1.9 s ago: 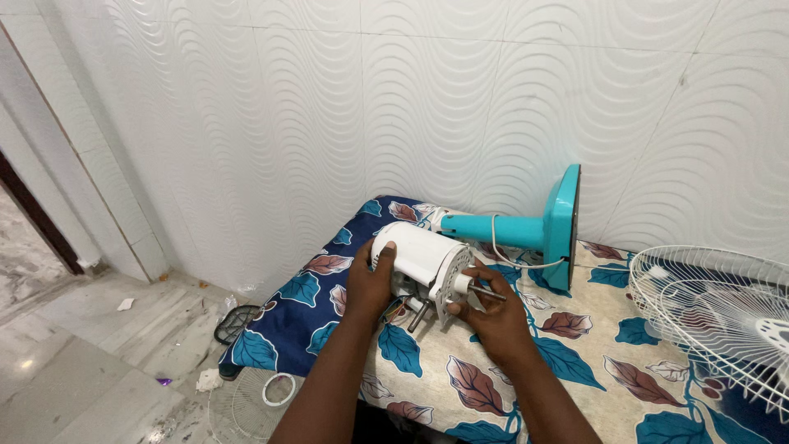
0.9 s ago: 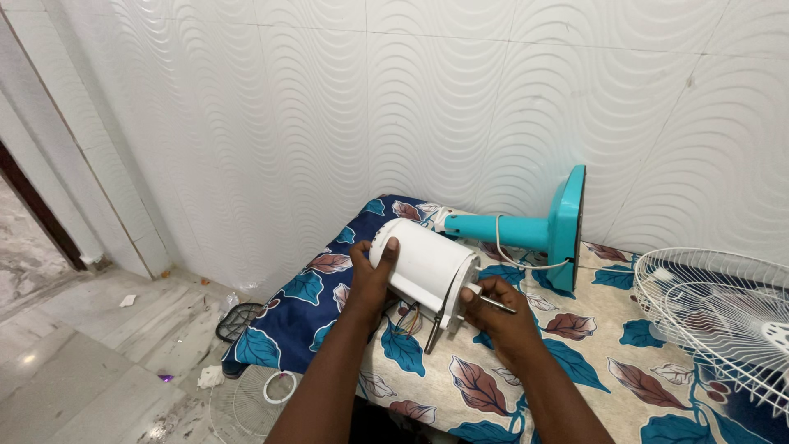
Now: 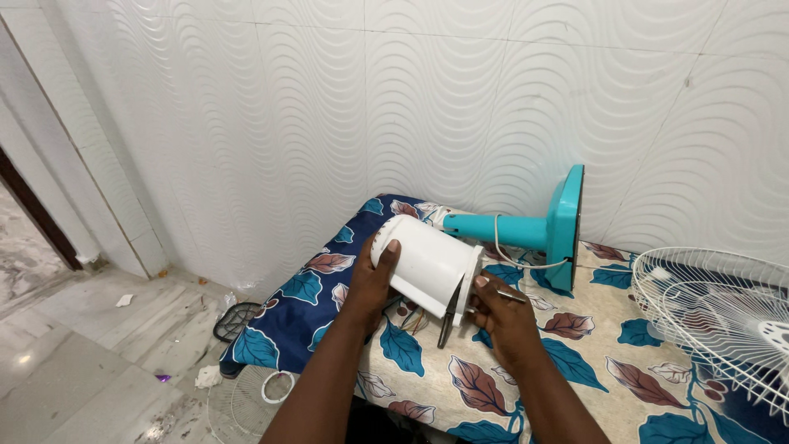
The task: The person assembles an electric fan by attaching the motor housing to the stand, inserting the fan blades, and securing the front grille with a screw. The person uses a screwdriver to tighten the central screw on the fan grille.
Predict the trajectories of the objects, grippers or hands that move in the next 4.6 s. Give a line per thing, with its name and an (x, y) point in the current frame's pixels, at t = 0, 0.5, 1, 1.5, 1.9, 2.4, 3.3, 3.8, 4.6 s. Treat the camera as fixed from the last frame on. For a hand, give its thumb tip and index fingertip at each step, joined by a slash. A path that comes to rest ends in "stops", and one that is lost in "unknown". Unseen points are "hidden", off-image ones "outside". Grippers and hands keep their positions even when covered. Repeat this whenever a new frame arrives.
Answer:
white fan motor housing: (427, 266) (428, 266) (431, 266) (436, 267) (448, 267) stops
left hand: (395, 241)/(393, 231) (392, 237)/(393, 235) (402, 243)/(378, 227) (391, 248)/(389, 229) (426, 260)/(402, 232) (453, 301)/(436, 246) (445, 309)/(432, 247) (454, 325)/(434, 247) (451, 315)/(432, 251)
right hand: (478, 278)/(466, 275) (475, 279)/(461, 284) (475, 280)/(462, 285) (466, 286)/(488, 248) (472, 283)/(495, 258) (477, 279)/(500, 262) (465, 287)/(493, 244) (464, 289)/(499, 246) (461, 288)/(481, 268)

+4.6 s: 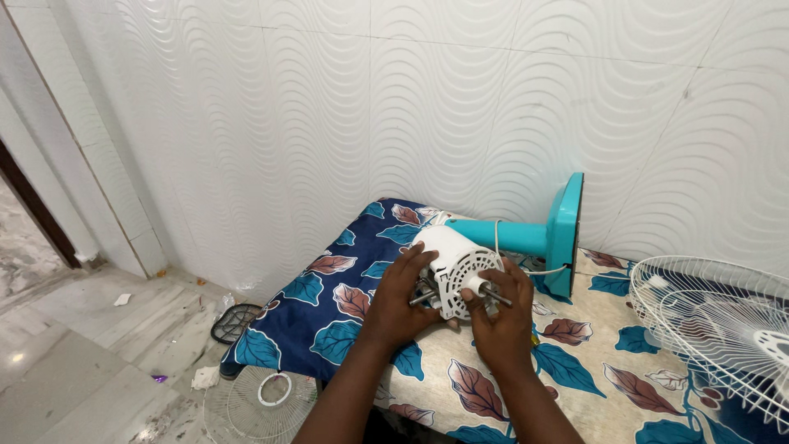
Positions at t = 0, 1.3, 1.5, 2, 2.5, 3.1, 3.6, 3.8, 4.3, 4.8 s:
left hand: (452, 318)/(435, 254) (444, 313)/(429, 250) (446, 313)/(433, 250) (439, 301)/(428, 248) (443, 304)/(435, 252) (435, 305)/(433, 250) (435, 304)/(437, 251) (433, 304)/(439, 252) (430, 304)/(436, 254) (441, 287)/(433, 253)
right hand: (463, 292)/(482, 272) (466, 293)/(477, 275) (468, 292)/(483, 274) (467, 291)/(479, 273) (469, 293)/(479, 273) (465, 287)/(481, 269) (467, 284)/(487, 257) (463, 283)/(487, 255) (462, 287)/(492, 253) (458, 289)/(496, 259)

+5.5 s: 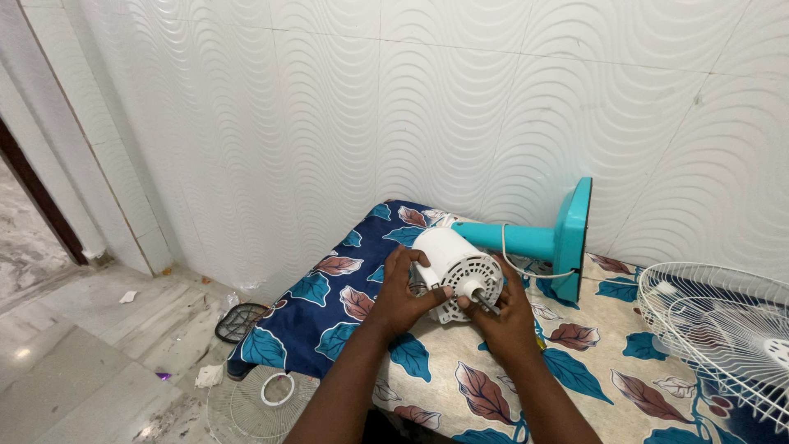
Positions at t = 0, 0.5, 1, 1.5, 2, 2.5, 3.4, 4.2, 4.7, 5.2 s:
white fan motor housing: (455, 270) (453, 271) (452, 273) (449, 279) (448, 277) (447, 275) (469, 262) stops
left hand: (451, 295)/(427, 261) (452, 297)/(423, 257) (451, 295)/(419, 256) (451, 298)/(417, 250) (451, 294)/(414, 247) (435, 276)/(408, 244) (452, 294)/(426, 277) (437, 292)/(443, 274) (441, 291)/(444, 268) (442, 291)/(447, 266)
right hand: (457, 299)/(494, 259) (455, 301)/(494, 259) (457, 309)/(488, 265) (482, 284)/(478, 269) (482, 285)/(479, 272) (467, 294)/(478, 264) (501, 287)/(509, 269) (497, 290)/(508, 276) stops

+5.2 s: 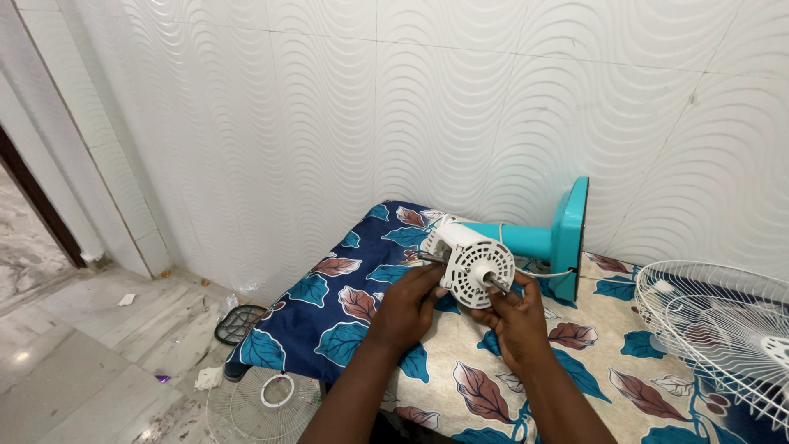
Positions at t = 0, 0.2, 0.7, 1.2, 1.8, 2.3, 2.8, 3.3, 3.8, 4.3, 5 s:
white fan motor housing: (469, 261) (468, 263) (464, 262) (459, 258) (450, 260) (451, 260) (450, 260) (446, 260) (450, 256) stops
left hand: (441, 290)/(446, 265) (444, 290)/(444, 270) (434, 284)/(436, 269) (426, 276)/(427, 264) (415, 269)/(418, 265) (423, 271)/(425, 254) (408, 265)/(423, 268) (408, 265)/(424, 272) (417, 256)/(425, 262) (414, 249)/(425, 264) (419, 264)/(425, 265)
right hand: (490, 287)/(507, 274) (491, 290)/(507, 274) (480, 291)/(492, 270) (491, 289)/(493, 264) (477, 281)/(477, 260) (471, 281)/(477, 262) (470, 278)/(478, 264) (466, 280)/(472, 265) (467, 275)/(473, 266) (468, 271)/(471, 264) (470, 279)/(473, 268)

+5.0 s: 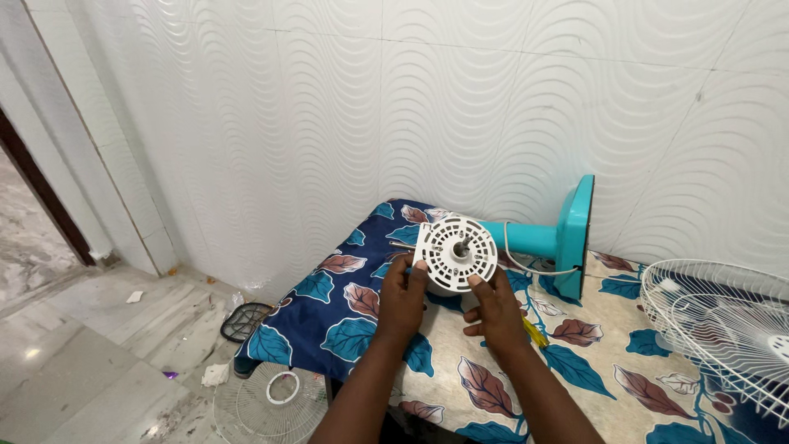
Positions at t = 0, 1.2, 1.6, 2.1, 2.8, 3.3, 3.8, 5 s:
white fan motor housing: (454, 257) (457, 256) (457, 256) (457, 264) (450, 274) (446, 271) (439, 276) (428, 239)
left hand: (421, 263)/(428, 264) (430, 265)/(395, 247) (403, 259)/(405, 239) (419, 261)/(411, 258) (444, 276)/(418, 253) (469, 307)/(435, 253) (471, 306)/(481, 246) (444, 228)/(427, 205)
right hand: (472, 278)/(475, 267) (482, 276)/(474, 271) (499, 271)/(477, 281) (507, 273)/(479, 282) (487, 298)/(498, 271) (485, 300)/(497, 276) (480, 304)/(487, 276) (450, 289)/(463, 267)

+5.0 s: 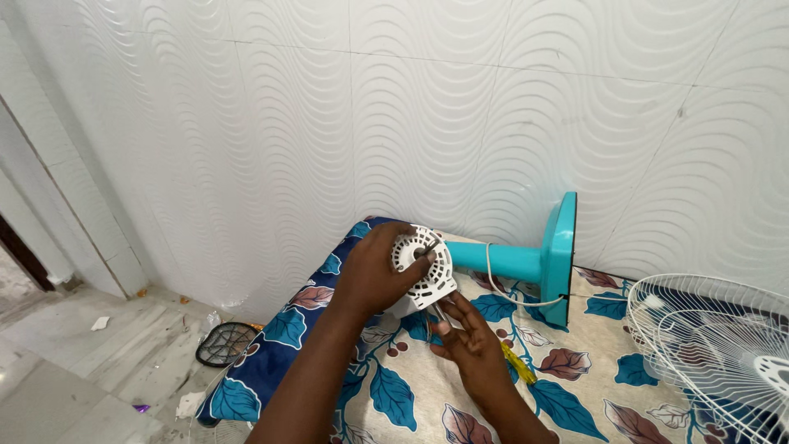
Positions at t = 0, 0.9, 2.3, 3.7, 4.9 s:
white fan motor housing: (413, 270) (412, 273) (406, 270) (386, 271) (377, 265)
teal fan stand: (535, 264) (535, 264) (535, 264) (523, 294) (502, 252)
left hand: (430, 261)/(411, 234) (438, 251)/(415, 225) (418, 240)/(404, 234) (382, 235)/(372, 236) (369, 233)/(358, 233)
right hand: (439, 324)/(452, 293) (448, 323)/(445, 309) (544, 259)/(595, 223) (522, 313)/(593, 280) (489, 280)/(482, 285)

